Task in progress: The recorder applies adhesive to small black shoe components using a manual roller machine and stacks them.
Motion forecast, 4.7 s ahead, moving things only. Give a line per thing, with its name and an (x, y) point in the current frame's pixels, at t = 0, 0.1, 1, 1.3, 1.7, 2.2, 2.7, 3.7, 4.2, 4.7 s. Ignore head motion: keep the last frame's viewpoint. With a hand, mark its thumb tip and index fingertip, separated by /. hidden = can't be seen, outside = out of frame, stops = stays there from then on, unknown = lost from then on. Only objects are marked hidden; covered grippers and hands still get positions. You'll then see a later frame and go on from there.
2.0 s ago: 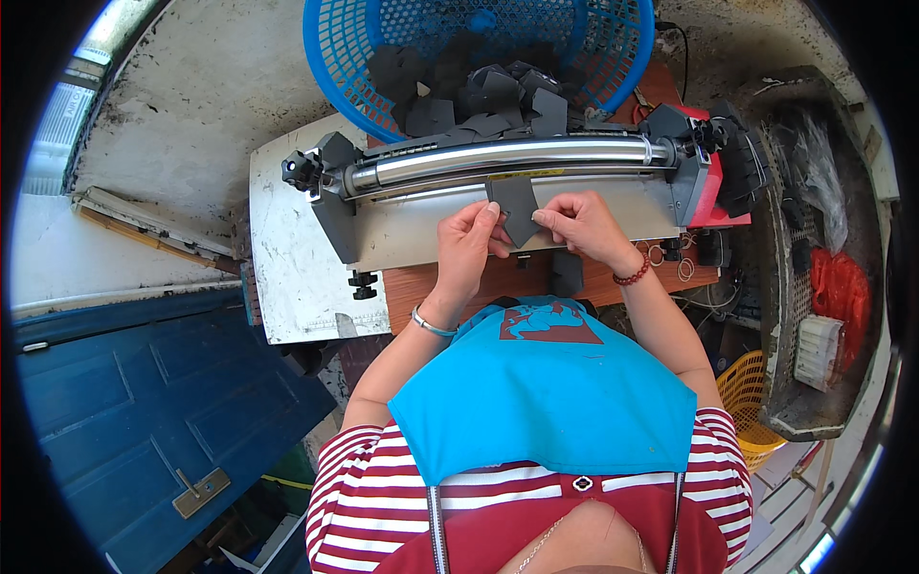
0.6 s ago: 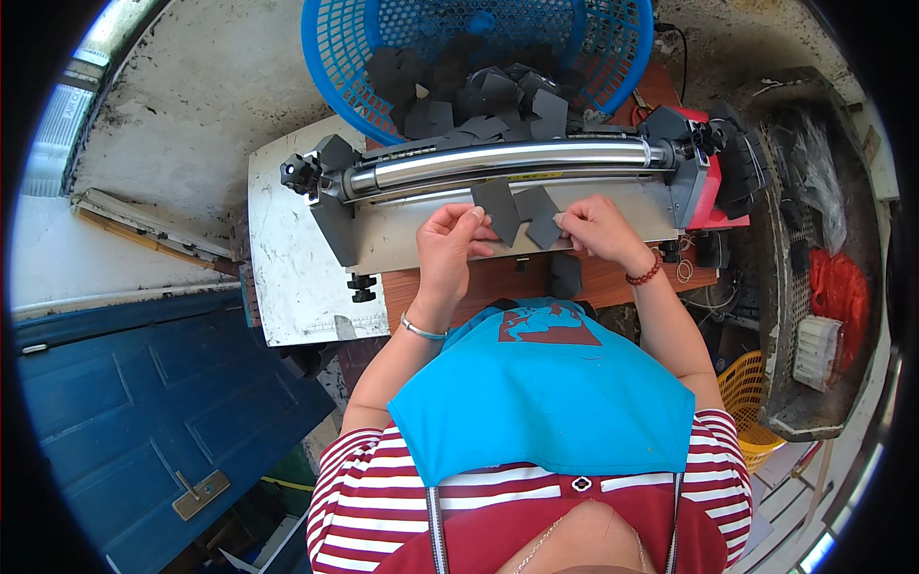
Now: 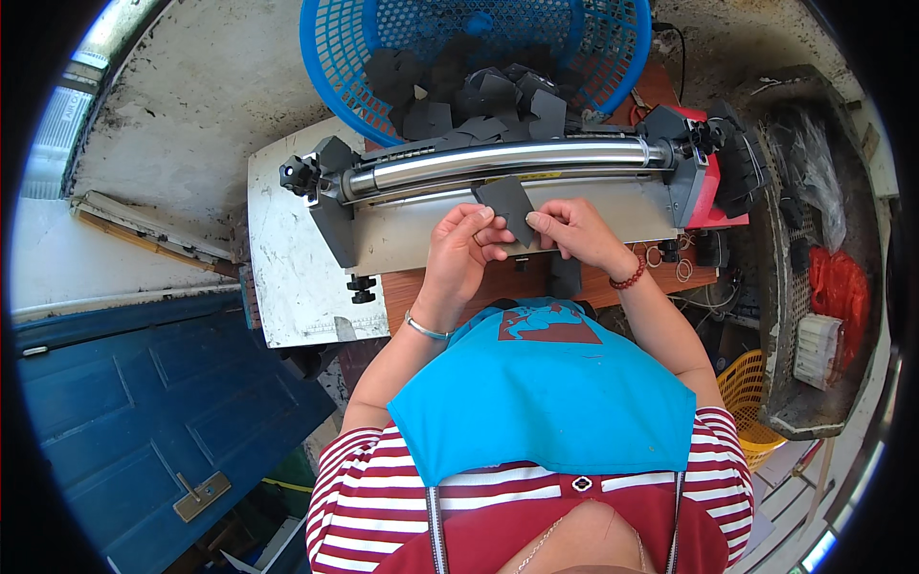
small bunch of black shoe pieces: (507, 208) (507, 208) (532, 217) (528, 215) (525, 214) (529, 220) (502, 221) hidden hidden hidden
left hand: (480, 211)/(486, 212) (479, 211)/(486, 212) (506, 223)/(508, 225) (495, 224)/(499, 227) (490, 215)/(492, 204) (502, 221)/(509, 213) (487, 222)/(498, 214) (496, 234)/(506, 222) (499, 248)/(511, 239) (501, 250)/(513, 241)
right hand: (530, 216)/(538, 236) (530, 218)/(538, 240) (555, 219)/(556, 239) (555, 216)/(558, 238) (558, 212)/(557, 236) (562, 217)/(559, 237) (558, 216)/(566, 239) (568, 125)/(578, 133) (548, 104)/(559, 110) (568, 96)/(572, 100)

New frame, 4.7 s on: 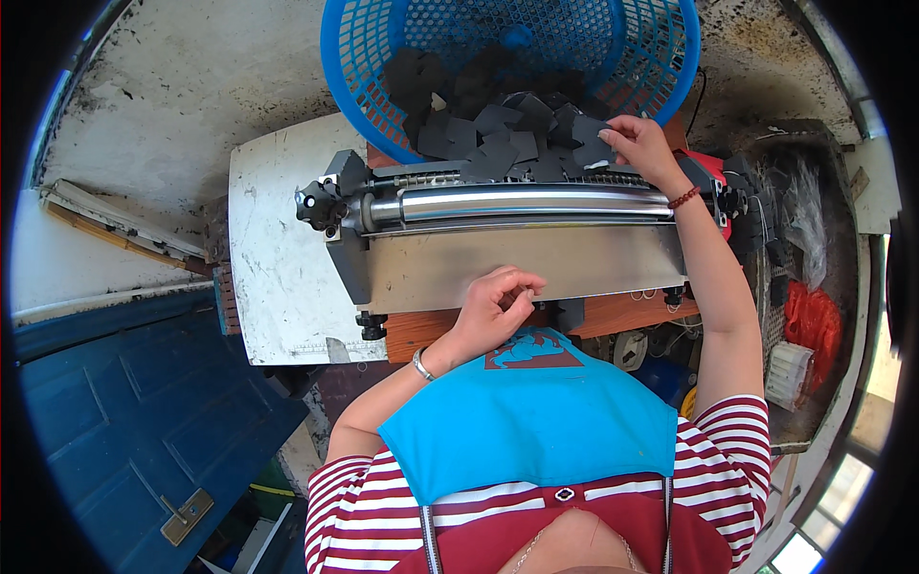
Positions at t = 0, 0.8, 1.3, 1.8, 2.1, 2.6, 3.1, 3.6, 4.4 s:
black notched shoe piece: (592, 141) (628, 153) (638, 157) (632, 167) (631, 144) (627, 144) (632, 152) (621, 136) hidden
right hand: (602, 134)/(603, 137) (643, 159)/(646, 155) (645, 157)/(649, 162) (640, 163)/(644, 165) (641, 149)/(646, 151) (639, 148)/(644, 149) (642, 157)/(645, 156) (630, 133)/(630, 132) (571, 106)/(547, 89)

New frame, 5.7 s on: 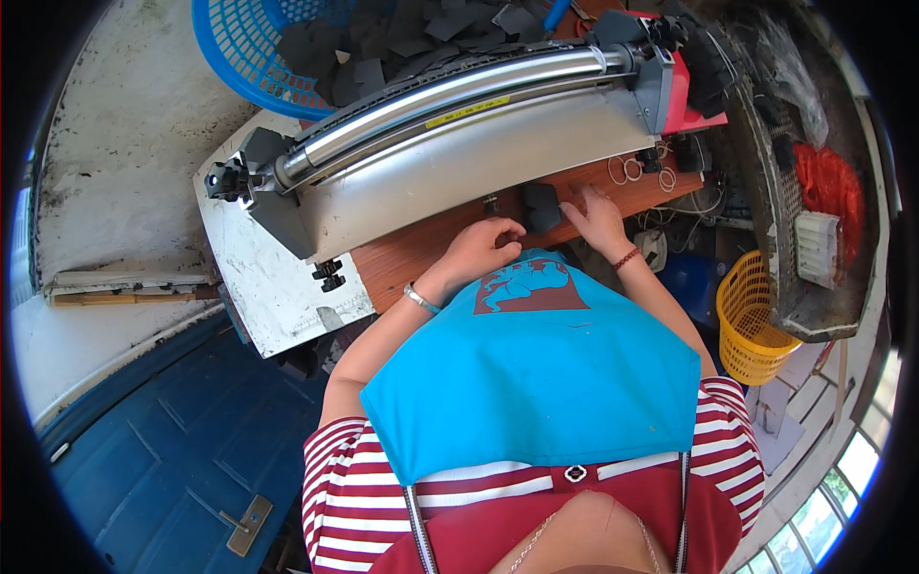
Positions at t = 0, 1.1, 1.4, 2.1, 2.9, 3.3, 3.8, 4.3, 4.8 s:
thick stack of black shoe pieces: (540, 205) (552, 218) (555, 214) (560, 200) (546, 192) (516, 189) (485, 165) (458, 166) (440, 170)
left hand: (515, 251)/(520, 233) (538, 229)/(530, 210) (550, 222)/(548, 209) (547, 215)/(527, 200) (546, 186)/(540, 163) (527, 173)/(540, 158) (491, 159)/(497, 149) (459, 163)/(466, 155) (447, 170)/(450, 156)
right hand: (564, 206)/(570, 194) (555, 221)/(553, 204) (561, 228)/(566, 190) (557, 215)/(550, 186) (546, 202)/(537, 189) (559, 177)/(535, 184) (538, 167)/(537, 159) (519, 159)/(519, 159) (502, 159)/(503, 168)

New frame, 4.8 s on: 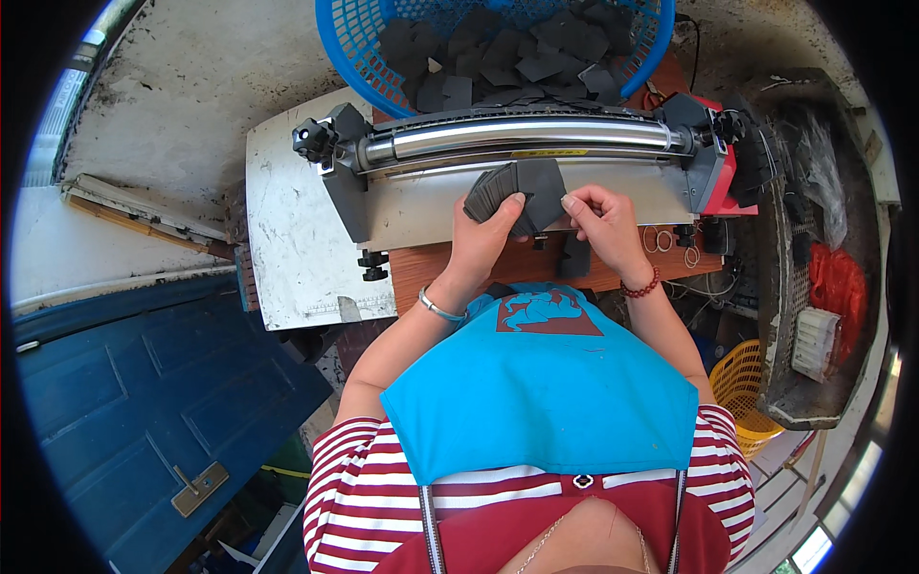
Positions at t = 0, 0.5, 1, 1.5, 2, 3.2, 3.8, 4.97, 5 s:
thick stack of black shoe pieces: (517, 194) (514, 199) (514, 198) (503, 199) (496, 189) (491, 195) (490, 193) stops
left hand: (519, 196)/(522, 184) (523, 204)/(523, 192) (520, 207)/(520, 193) (510, 208)/(508, 191) (500, 199)/(500, 184) (502, 196)/(504, 185) (497, 193)/(499, 179) (503, 191)/(506, 176) (505, 191)/(508, 175)
right hand: (567, 200)/(564, 208) (567, 199)/(568, 203) (566, 198)/(565, 207) (575, 195)/(576, 206) (544, 189)/(556, 211) (528, 191)/(539, 209) (540, 178)/(553, 197) (553, 177)/(572, 197) (548, 176)/(567, 197)

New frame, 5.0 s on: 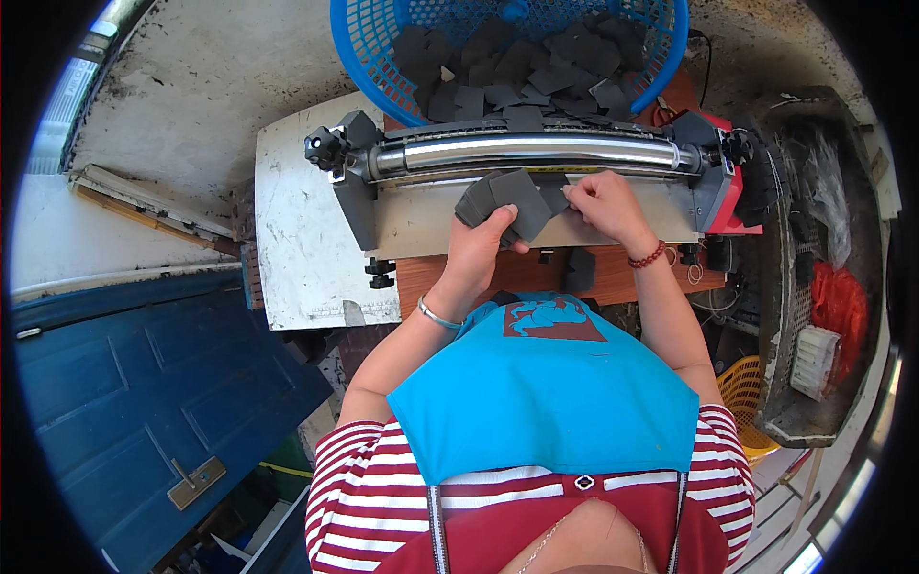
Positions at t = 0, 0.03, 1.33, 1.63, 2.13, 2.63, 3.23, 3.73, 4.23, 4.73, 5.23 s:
thick stack of black shoe pieces: (503, 202) (505, 202) (504, 202) (496, 204) (494, 199) (517, 233) (524, 225) (513, 214) (511, 208) (527, 204) (533, 206)
left hand: (513, 206)/(517, 190) (515, 206)/(519, 190) (520, 200)/(523, 192) (510, 199)/(512, 190) (506, 202)/(512, 188) (521, 227)/(529, 204) (535, 220)/(544, 201) (526, 207)/(533, 193) (528, 203)/(542, 194) (536, 201)/(544, 193) (526, 198)/(540, 191)
right hand: (562, 193)/(580, 213) (558, 192)/(575, 213) (541, 210)/(554, 231) (571, 198)/(586, 218) (566, 211)/(583, 231) (566, 193)/(576, 217) (563, 211)/(567, 220) (555, 214)/(560, 235) (555, 187)/(566, 210) (547, 221)/(544, 223) (569, 202)/(571, 229)

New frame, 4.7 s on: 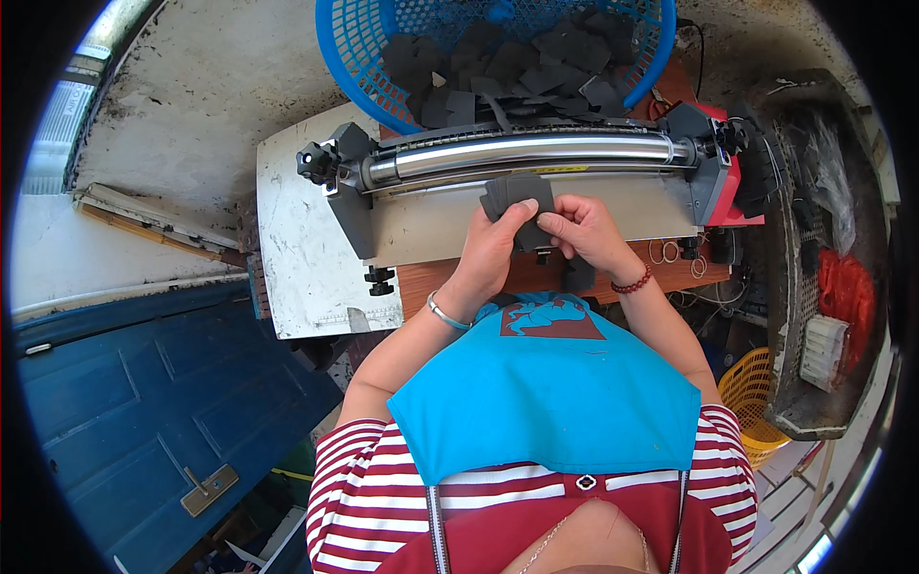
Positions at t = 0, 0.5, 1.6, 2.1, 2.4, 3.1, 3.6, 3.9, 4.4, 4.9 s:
thick stack of black shoe pieces: (518, 207) (524, 208) (509, 207) (507, 205) (506, 207) (515, 206) (503, 203) (519, 209) (522, 225) (532, 221)
black notched shoe piece: hidden hidden hidden hidden hidden hidden hidden hidden (548, 194) (565, 204)
left hand: (526, 203)/(534, 194) (516, 201)/(530, 193) (492, 202)/(512, 202) (486, 197)/(509, 202) (487, 195)/(510, 208) (500, 194)/(524, 210) (486, 195)/(510, 206) (502, 199)/(523, 210) (520, 219)/(534, 219) (529, 228)/(538, 216)
right hand: (539, 222)/(537, 224) (561, 202)/(565, 228) (543, 203)/(557, 230) (545, 213)/(554, 232) (559, 198)/(575, 218) (544, 199)/(557, 224) (569, 194)/(581, 218) (548, 200)/(560, 230) (572, 195)/(578, 221) (587, 202)/(587, 226)

